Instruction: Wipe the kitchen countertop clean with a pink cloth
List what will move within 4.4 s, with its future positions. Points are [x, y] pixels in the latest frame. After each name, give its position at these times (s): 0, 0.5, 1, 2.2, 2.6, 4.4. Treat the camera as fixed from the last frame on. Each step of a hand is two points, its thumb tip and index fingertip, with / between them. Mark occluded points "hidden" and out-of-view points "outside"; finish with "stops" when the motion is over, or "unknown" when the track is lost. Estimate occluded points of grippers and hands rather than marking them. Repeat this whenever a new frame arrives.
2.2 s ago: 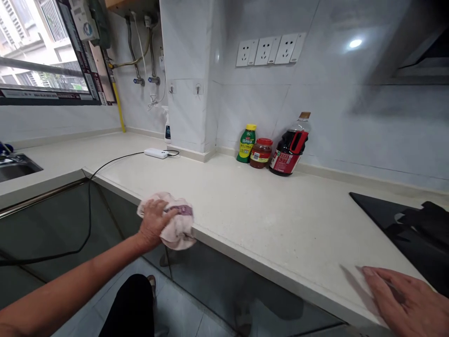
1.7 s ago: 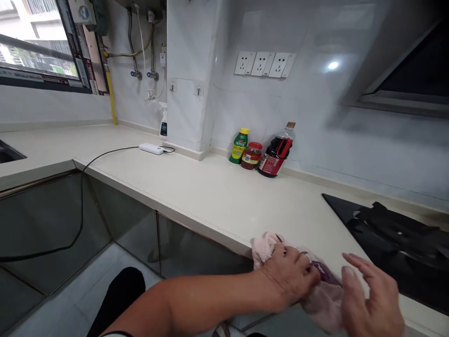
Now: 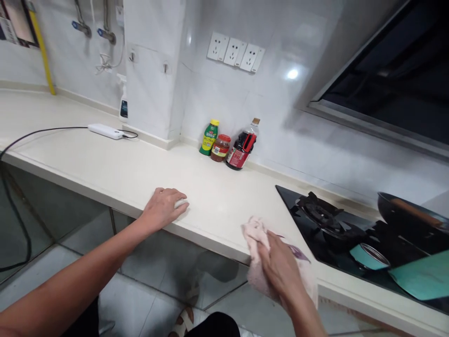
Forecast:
pink cloth: [277, 262] hidden hidden hidden [224, 192] [184, 176]
left hand: [186, 204]/[186, 200] [146, 212]/[151, 210] [83, 192]/[88, 180] [78, 193]/[79, 183] [79, 195]/[79, 182] [77, 199]/[76, 187]

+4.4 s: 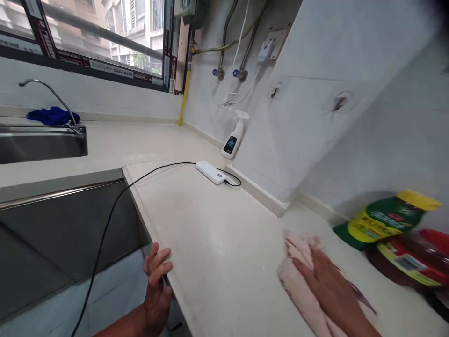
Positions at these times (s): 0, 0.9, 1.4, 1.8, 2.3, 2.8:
pink cloth: [312, 281] [199, 262] [164, 219] [144, 196] [125, 173] [164, 164]
black cable: [109, 220] [102, 222] [37, 204] [47, 134] [58, 132] [63, 116]
left hand: [167, 285]/[171, 268] [18, 272]/[26, 267] outside/[41, 184] [15, 87]/[48, 116] [41, 98]/[57, 116] [39, 73]/[56, 90]
right hand: [298, 260]/[306, 248] [167, 297]/[177, 267] unknown

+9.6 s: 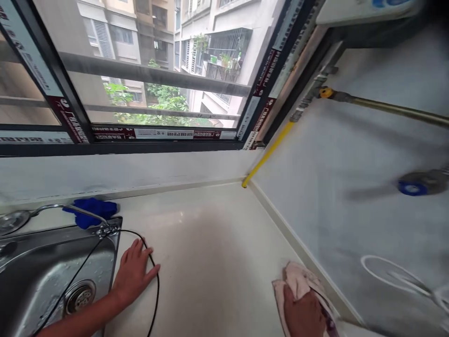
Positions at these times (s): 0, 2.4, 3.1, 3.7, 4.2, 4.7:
pink cloth: [303, 298] outside outside [130, 271] [173, 266] [208, 261]
black cable: [144, 240] [144, 246] [112, 264] [79, 276] [112, 266] [120, 254]
left hand: [155, 265]/[151, 252] [152, 264]/[149, 249] [117, 282]/[122, 257] [85, 308]/[95, 271] [118, 303]/[127, 277] [130, 295]/[139, 272]
right hand: [285, 276]/[299, 281] outside outside [122, 301]/[131, 278] unknown

